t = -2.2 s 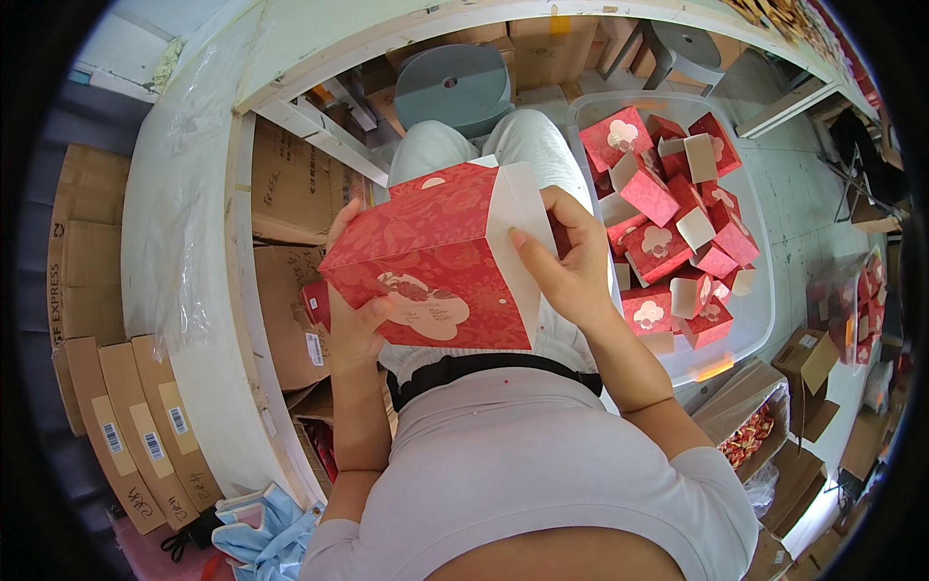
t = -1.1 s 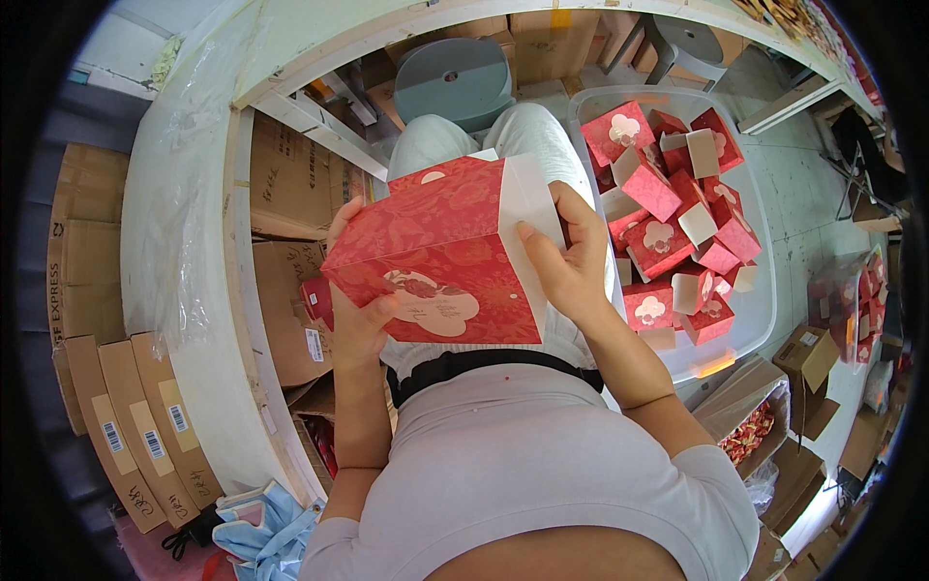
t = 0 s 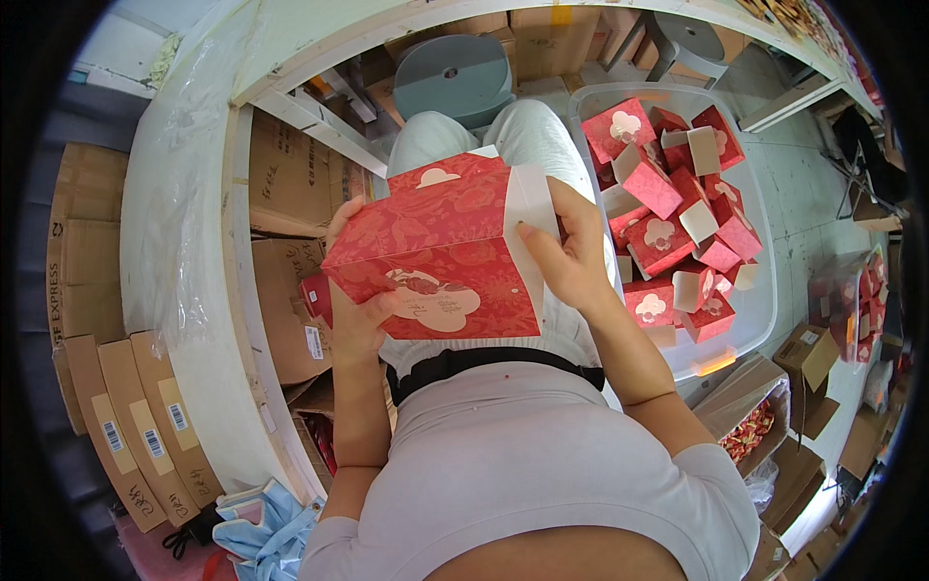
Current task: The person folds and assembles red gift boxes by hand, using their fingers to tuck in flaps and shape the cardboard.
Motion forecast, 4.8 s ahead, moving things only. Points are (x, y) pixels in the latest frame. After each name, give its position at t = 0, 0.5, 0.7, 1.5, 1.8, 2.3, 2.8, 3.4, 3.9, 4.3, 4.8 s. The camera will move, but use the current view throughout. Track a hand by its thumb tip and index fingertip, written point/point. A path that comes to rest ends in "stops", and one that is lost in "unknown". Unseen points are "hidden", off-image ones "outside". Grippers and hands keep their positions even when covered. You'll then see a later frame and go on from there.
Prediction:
red floral gift box: (438, 261) (431, 262) (416, 259) (404, 268) (411, 265) (410, 251) (436, 250) (327, 251) (168, 302) (411, 250) (687, 164)
left hand: (398, 299)/(360, 198) (392, 296)/(361, 199) (383, 290)/(358, 196) (395, 299)/(354, 208) (390, 296)/(356, 207) (380, 274)/(365, 214) (382, 283)/(343, 201) (330, 260)/(313, 194) (312, 262)/(311, 189) (352, 245)/(359, 193) (411, 228)/(377, 184)
right hand: (524, 231)/(526, 215) (524, 239)/(525, 222) (535, 229)/(538, 217) (527, 220)/(529, 210) (530, 224)/(531, 214) (525, 216)/(526, 198) (512, 215)/(505, 207) (495, 226)/(496, 216) (474, 177)/(461, 134) (522, 193)/(519, 194) (655, 188)/(649, 182)

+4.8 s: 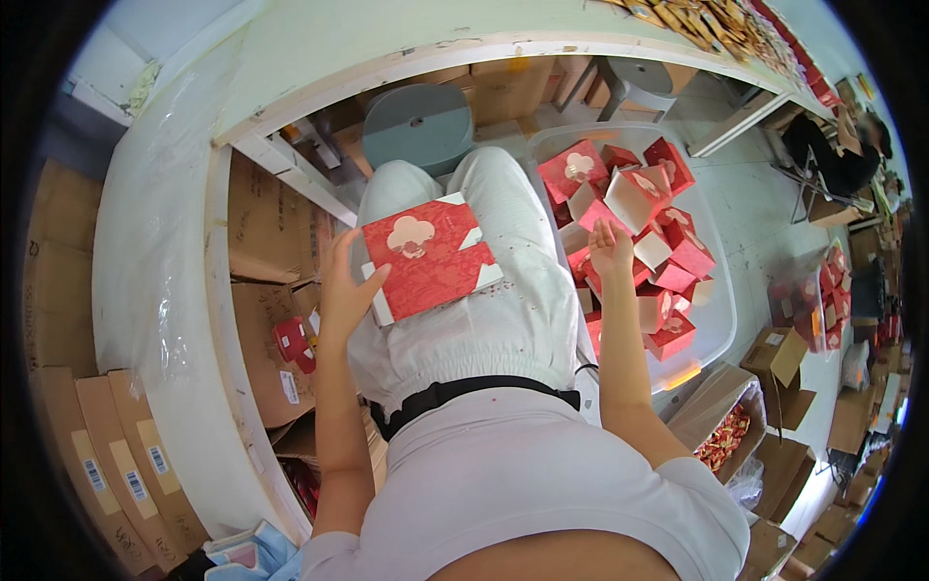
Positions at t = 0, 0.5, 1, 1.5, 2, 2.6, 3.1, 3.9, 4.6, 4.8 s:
red floral gift box: (639, 196) (614, 191) stops
red floral gift box: (428, 256) (425, 257) (425, 253) (438, 323) (402, 301) (440, 258) (434, 256) (431, 306) (426, 318) (431, 322)
left hand: (386, 272)/(352, 230) (411, 297)/(368, 236) (399, 258)/(365, 205) (442, 377)/(419, 272) (391, 332)/(362, 260) (389, 272)/(392, 243) (350, 255)/(372, 266) (396, 304)/(364, 250) (387, 309)/(397, 298) (387, 310)/(399, 298)
right hand: (609, 221)/(604, 216) (485, 252)/(492, 237) (489, 239)/(492, 218) (476, 304)/(466, 280) (494, 292)/(509, 204) (481, 241)/(484, 220) (508, 227)/(497, 229) (480, 284)/(494, 226) (477, 297)/(466, 290) (484, 313)/(466, 288)

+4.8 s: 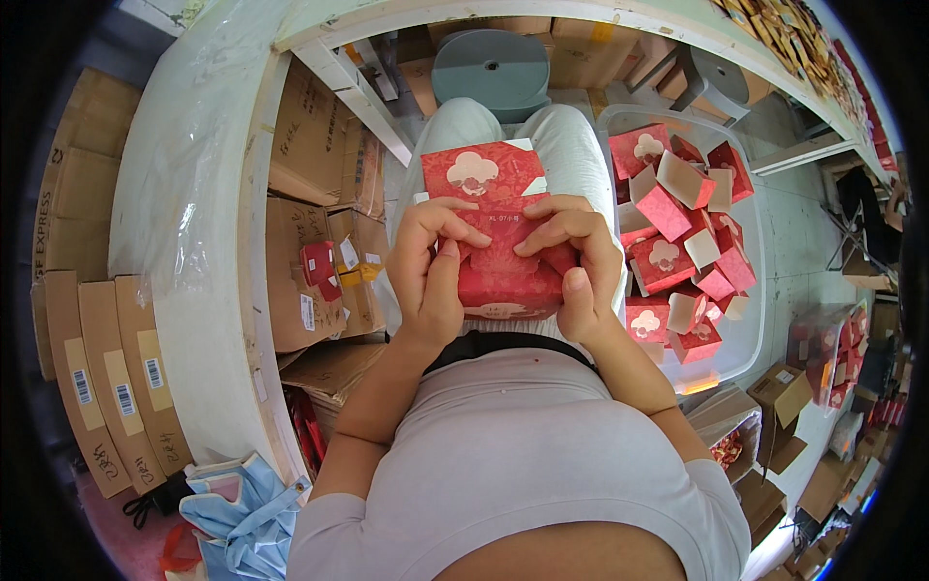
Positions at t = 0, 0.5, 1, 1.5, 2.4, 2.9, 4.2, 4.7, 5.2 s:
red floral gift box: (505, 261) (507, 261) (467, 278) (564, 311) (570, 296) (561, 293) (471, 230) (480, 232) (465, 228)
left hand: (447, 242)/(465, 231) (485, 285)/(472, 236) (482, 367)/(413, 249) (507, 346)/(508, 251) (505, 328)/(502, 298) (500, 319)/(491, 283) (430, 247)/(389, 172) (447, 252)/(399, 178) (411, 250)/(382, 174)
right hand: (563, 264)/(543, 234) (586, 290)/(567, 230) (627, 205)/(572, 203) (666, 232)/(583, 224) (684, 308)/(622, 248) (667, 312)/(610, 244) (576, 254)/(570, 218) (568, 244)/(565, 227) (582, 234)/(600, 233)

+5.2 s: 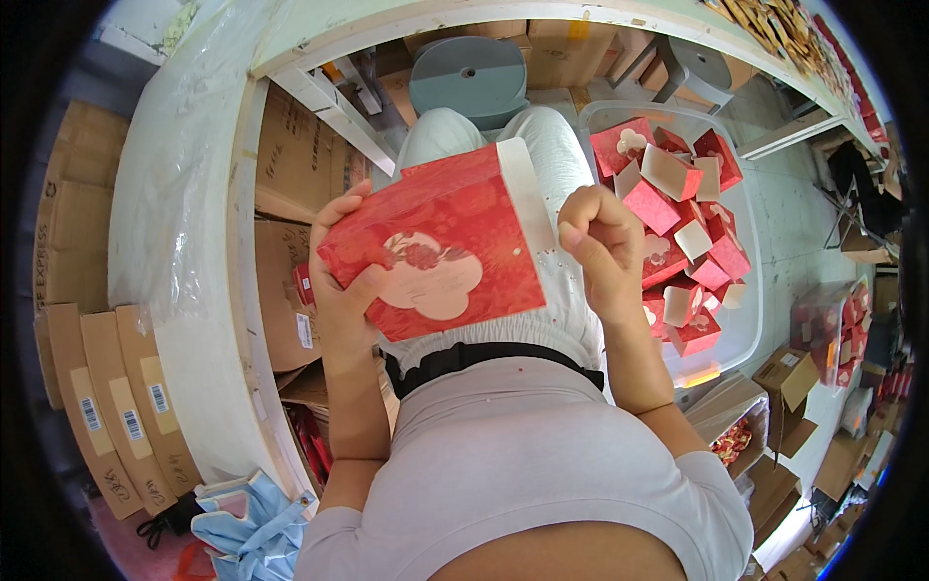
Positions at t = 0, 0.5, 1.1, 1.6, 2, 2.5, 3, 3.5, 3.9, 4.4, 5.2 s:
red floral gift box: (436, 244) (444, 261) (444, 266) (448, 268) (448, 269) (445, 265) (430, 252) (472, 214) (718, 179) (724, 307) (724, 307)
red floral gift box: (436, 163) (436, 163) (436, 163) (436, 163) (436, 163) (436, 163) (436, 163) (436, 163) (436, 163) (436, 163) (490, 199)
left hand: (384, 271)/(355, 197) (385, 290)/(369, 199) (383, 297)/(369, 203) (391, 295)/(377, 203) (390, 292)/(378, 202) (387, 290)/(376, 201) (358, 280)/(348, 204) (394, 235)/(387, 184) (432, 222)/(422, 166) (435, 244)/(423, 167) (442, 209)/(422, 157)
right hand: (554, 239)/(572, 237) (533, 236)/(532, 216) (540, 249)/(547, 233) (552, 254)/(546, 236) (547, 252)/(551, 238) (560, 236)/(568, 224) (518, 237)/(539, 248) (546, 180)/(546, 201) (696, 213)/(692, 213) (578, 190)/(576, 184) (523, 212)/(529, 189)

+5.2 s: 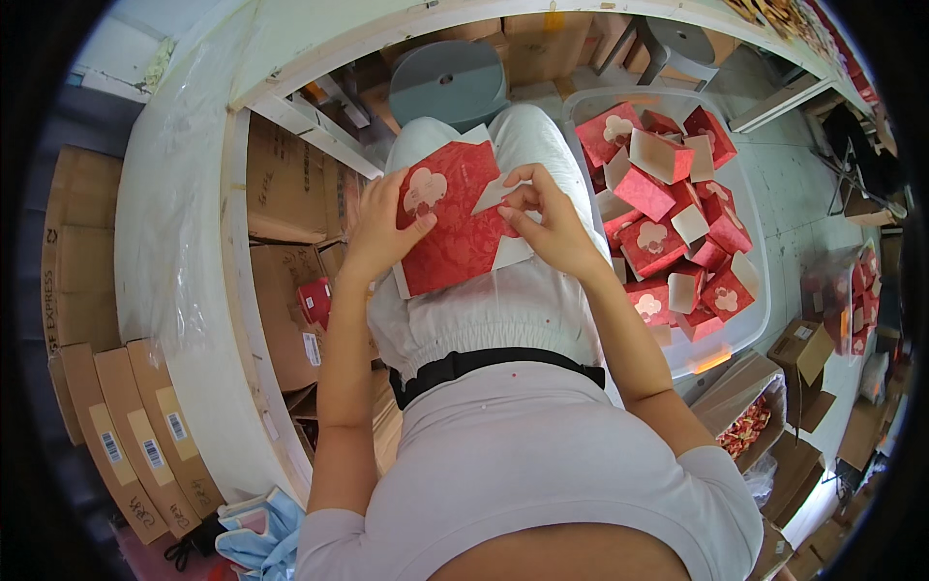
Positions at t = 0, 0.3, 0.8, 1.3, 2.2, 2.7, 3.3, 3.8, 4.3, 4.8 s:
red floral gift box: (453, 215) (453, 225) (465, 354) (512, 354) (448, 228) (462, 206) (496, 151) (455, 186) (474, 247) (472, 252)
left hand: (429, 220)/(404, 171) (420, 207)/(405, 175) (456, 308)/(478, 246) (457, 318)/(454, 274) (340, 185)/(326, 150) (448, 192)/(443, 146) (400, 168)/(386, 127) (381, 160)/(406, 159) (389, 186)/(416, 194) (424, 222)/(419, 178)
right hand: (507, 215)/(510, 192) (527, 223)/(521, 198) (537, 237)/(533, 210) (524, 316)/(538, 285) (439, 194)/(457, 187) (394, 173)/(421, 158) (524, 153)/(552, 131) (565, 163)/(552, 181) (612, 220)/(533, 128) (509, 209)/(521, 153)

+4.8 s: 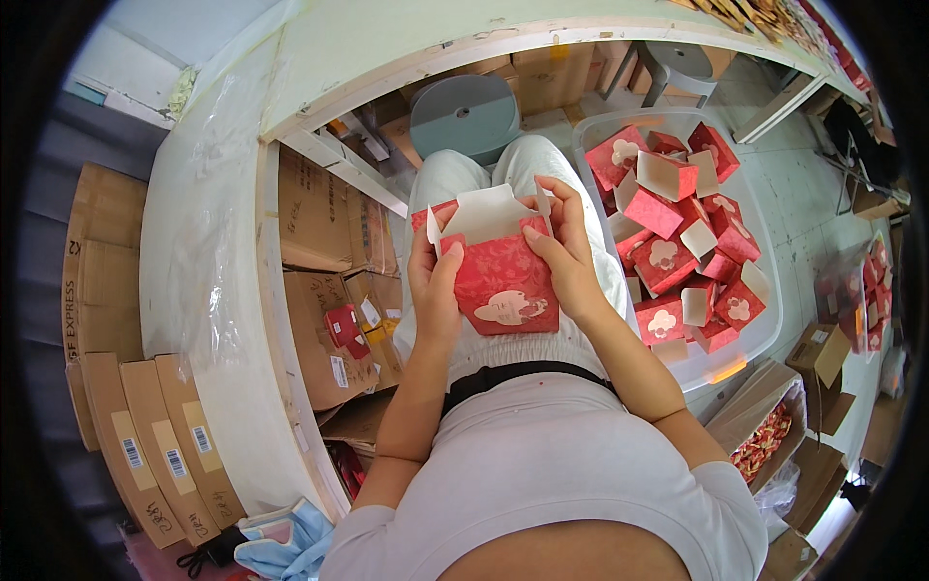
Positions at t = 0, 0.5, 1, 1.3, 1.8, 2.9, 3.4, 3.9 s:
red floral gift box: (498, 264) (496, 271) (492, 273) (499, 287) (497, 293) (490, 295) (451, 278) (533, 304)
left hand: (451, 247)/(445, 208) (450, 261)/(465, 250) (451, 262)/(449, 221) (451, 264)/(454, 243) (448, 270)/(466, 260) (496, 334)/(494, 289) (413, 361)/(362, 293) (492, 352)/(477, 307)
right hand: (526, 232)/(535, 182) (525, 235)/(527, 220) (527, 241)/(522, 228) (527, 239)/(519, 232) (525, 266)/(517, 249) (541, 300)/(520, 252) (576, 201)/(537, 235) (628, 306)/(560, 269)

